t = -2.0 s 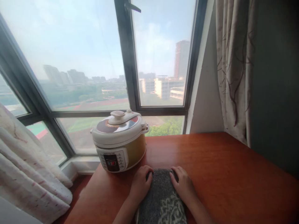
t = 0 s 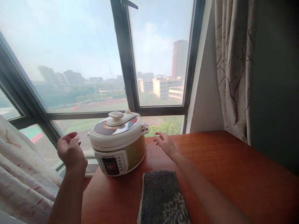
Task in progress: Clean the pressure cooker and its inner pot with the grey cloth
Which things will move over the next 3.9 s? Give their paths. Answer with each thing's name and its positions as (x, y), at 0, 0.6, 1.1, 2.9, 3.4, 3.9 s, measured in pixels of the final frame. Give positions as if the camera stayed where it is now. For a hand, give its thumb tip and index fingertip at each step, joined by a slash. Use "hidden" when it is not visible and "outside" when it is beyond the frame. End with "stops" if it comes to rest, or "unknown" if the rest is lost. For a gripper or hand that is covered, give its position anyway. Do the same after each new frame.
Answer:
white and gold pressure cooker: (118, 144) (119, 144) (130, 145) (162, 143) stops
left hand: (80, 137)/(76, 135) (94, 131)/(95, 136) (104, 135)/(104, 133) unknown
right hand: (155, 136)/(154, 134) (143, 127)/(147, 125) (155, 127)/(158, 124) (190, 129)/(188, 124) (190, 128)/(187, 124) (191, 131)/(190, 128)

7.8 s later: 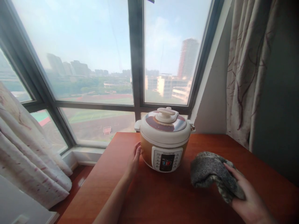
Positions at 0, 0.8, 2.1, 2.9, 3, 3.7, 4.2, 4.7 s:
grey patterned cloth: (215, 174) (172, 115) hidden (160, 112) (160, 112) (154, 111) (156, 110) (161, 114)
left hand: (139, 147)/(141, 143) (136, 143)/(135, 137) (150, 127)/(153, 120) (150, 127)/(153, 120) (150, 127)/(153, 120) (149, 127)/(153, 120) stops
right hand: (221, 167)/(221, 163) (178, 122)/(178, 117) unknown

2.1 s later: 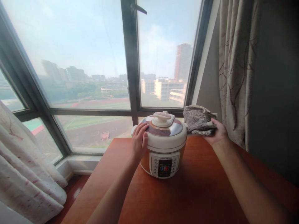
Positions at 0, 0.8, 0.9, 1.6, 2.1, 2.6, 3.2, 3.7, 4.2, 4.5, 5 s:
grey patterned cloth: hidden (156, 117) (156, 117) (150, 116) (153, 115) (158, 119) (165, 121) (162, 121) (173, 123) (174, 121) (173, 121)

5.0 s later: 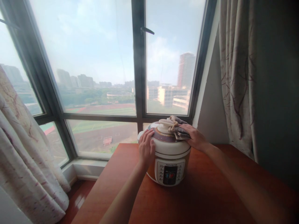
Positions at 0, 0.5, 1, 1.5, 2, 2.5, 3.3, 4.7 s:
grey patterned cloth: (178, 128) (184, 135) (175, 119) (147, 121) (149, 122) (170, 106) (184, 123) (169, 121)
right hand: (182, 136)/(176, 126) (188, 147)/(181, 134) (174, 114)/(174, 118) (147, 121)/(149, 123) (151, 123)/(152, 123) (172, 101)/(171, 101) (179, 122)/(180, 122) (170, 120)/(168, 121)

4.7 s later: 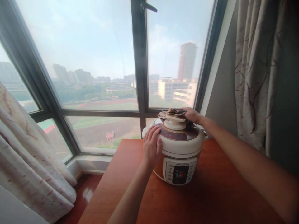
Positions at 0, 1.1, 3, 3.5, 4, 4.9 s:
grey patterned cloth: (176, 115) (188, 115) (208, 140) (193, 125) (192, 121) (199, 129)
right hand: (177, 114)/(174, 115) (186, 117)/(186, 117) (206, 144)/(198, 139) (192, 128)/(188, 122) (188, 125)/(183, 121) (196, 139)/(194, 128)

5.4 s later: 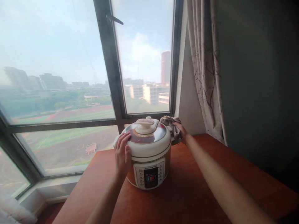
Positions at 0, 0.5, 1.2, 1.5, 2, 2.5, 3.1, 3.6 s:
grey patterned cloth: (171, 129) (178, 154) (175, 137) (169, 142) (149, 137) (132, 137) (138, 138) (133, 141)
left hand: (128, 146)/(132, 136) (128, 146)/(131, 136) (128, 147)/(131, 136) (128, 146)/(132, 136) (117, 146)/(117, 135) (139, 152)/(139, 141) (151, 150)/(147, 133) (130, 152)/(132, 137)
right hand: (172, 122)/(169, 123) (177, 148)/(173, 145) (174, 134)/(172, 132) (157, 153)/(159, 139) (123, 145)/(122, 132) (122, 122)/(133, 115) (160, 119)/(157, 117) (159, 123)/(155, 123)

